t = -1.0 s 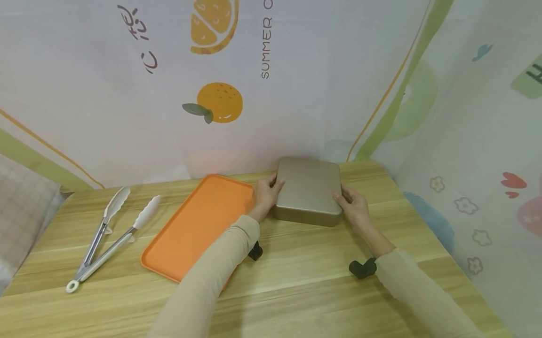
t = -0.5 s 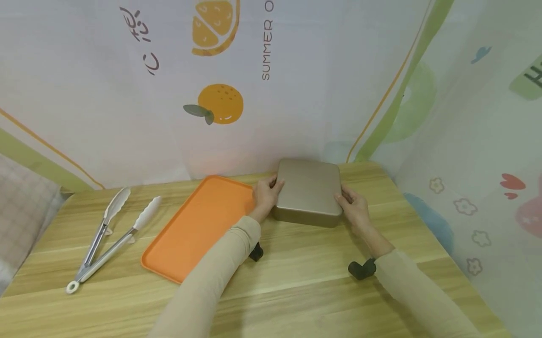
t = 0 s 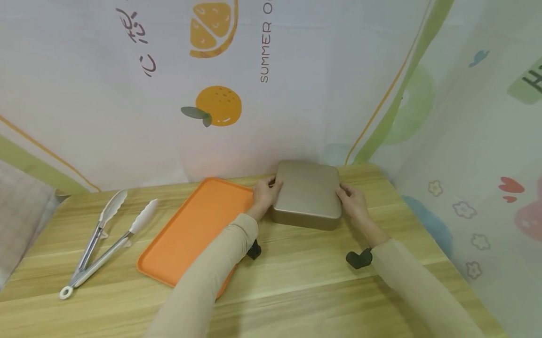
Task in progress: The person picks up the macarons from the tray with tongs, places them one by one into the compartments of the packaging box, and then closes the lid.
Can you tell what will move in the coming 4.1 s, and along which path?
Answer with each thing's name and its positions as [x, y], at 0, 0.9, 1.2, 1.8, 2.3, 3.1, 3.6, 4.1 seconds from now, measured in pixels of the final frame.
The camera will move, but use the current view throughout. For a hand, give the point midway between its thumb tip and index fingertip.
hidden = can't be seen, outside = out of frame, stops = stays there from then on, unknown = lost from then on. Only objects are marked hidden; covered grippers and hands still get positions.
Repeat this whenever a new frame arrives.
right hand: [336, 186] [333, 175] stops

